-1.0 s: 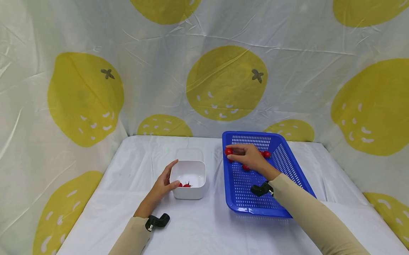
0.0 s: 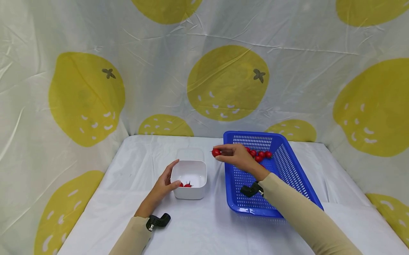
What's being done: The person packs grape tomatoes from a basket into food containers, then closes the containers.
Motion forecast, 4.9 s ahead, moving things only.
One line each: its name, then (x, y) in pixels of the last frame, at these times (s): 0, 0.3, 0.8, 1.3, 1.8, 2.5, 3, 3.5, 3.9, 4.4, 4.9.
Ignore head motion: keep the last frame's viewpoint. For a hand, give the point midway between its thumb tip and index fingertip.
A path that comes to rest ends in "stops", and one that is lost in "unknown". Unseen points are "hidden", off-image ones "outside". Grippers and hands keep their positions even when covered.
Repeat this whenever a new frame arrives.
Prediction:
red grape tomato: (215, 152) (212, 154) (205, 159) (204, 161) (203, 162) (188, 180) stops
right hand: (219, 154) (215, 155) (209, 160) (207, 162) (207, 163) (207, 163) (207, 164) (208, 161) (216, 156) (230, 152) (238, 152)

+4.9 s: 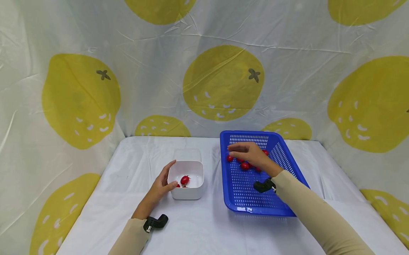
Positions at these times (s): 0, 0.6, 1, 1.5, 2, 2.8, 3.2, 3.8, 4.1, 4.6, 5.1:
right hand: (234, 151) (242, 153) (245, 153) (245, 158) (246, 161) (245, 169) (245, 172) (245, 172) (245, 171) (244, 169) (243, 165)

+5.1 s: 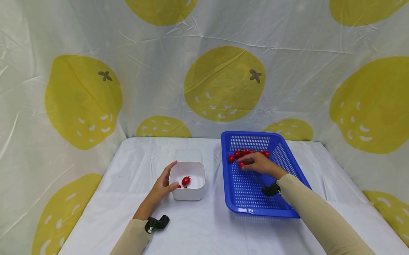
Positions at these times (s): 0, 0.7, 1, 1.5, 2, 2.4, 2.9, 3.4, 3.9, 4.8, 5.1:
red grape tomato: (242, 165) (240, 159) (237, 154) (232, 150) (225, 153) (219, 155) (211, 156) (205, 160) (202, 164) (198, 177) (196, 181)
right hand: (244, 166) (243, 158) (240, 155) (234, 151) (227, 153) (222, 156) (213, 157) (207, 161) (204, 165) stops

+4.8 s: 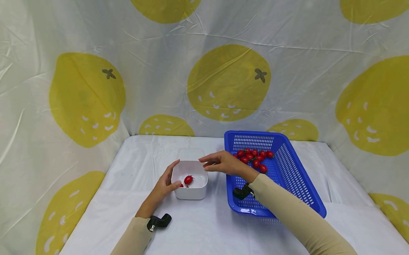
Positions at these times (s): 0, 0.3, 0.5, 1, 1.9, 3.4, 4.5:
right hand: (206, 166) (207, 166) (207, 166) (206, 167) (216, 162) (245, 153) (263, 157)

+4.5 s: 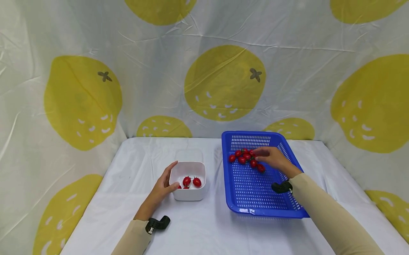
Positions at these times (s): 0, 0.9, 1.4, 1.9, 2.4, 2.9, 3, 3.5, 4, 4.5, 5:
red grape tomato: (261, 168) (261, 168) (261, 169) (260, 168) (260, 168) (260, 166) (260, 166) (258, 162) (255, 159) (252, 156) (245, 154)
right hand: (260, 156) (262, 164) (262, 167) (263, 168) (263, 168) (263, 166) (263, 166) (261, 162) (259, 159) (255, 156) (249, 154)

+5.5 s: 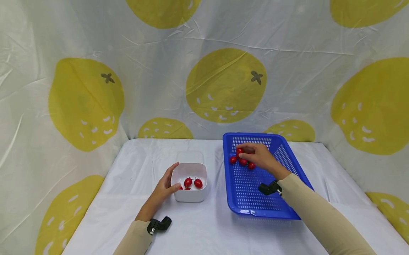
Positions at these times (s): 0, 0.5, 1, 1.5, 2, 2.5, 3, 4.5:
red grape tomato: (240, 152) (232, 150) (224, 151) (215, 154) (209, 158) (206, 164) (205, 165) (201, 181)
right hand: (243, 152) (235, 150) (227, 151) (218, 154) (211, 158) (208, 163) stops

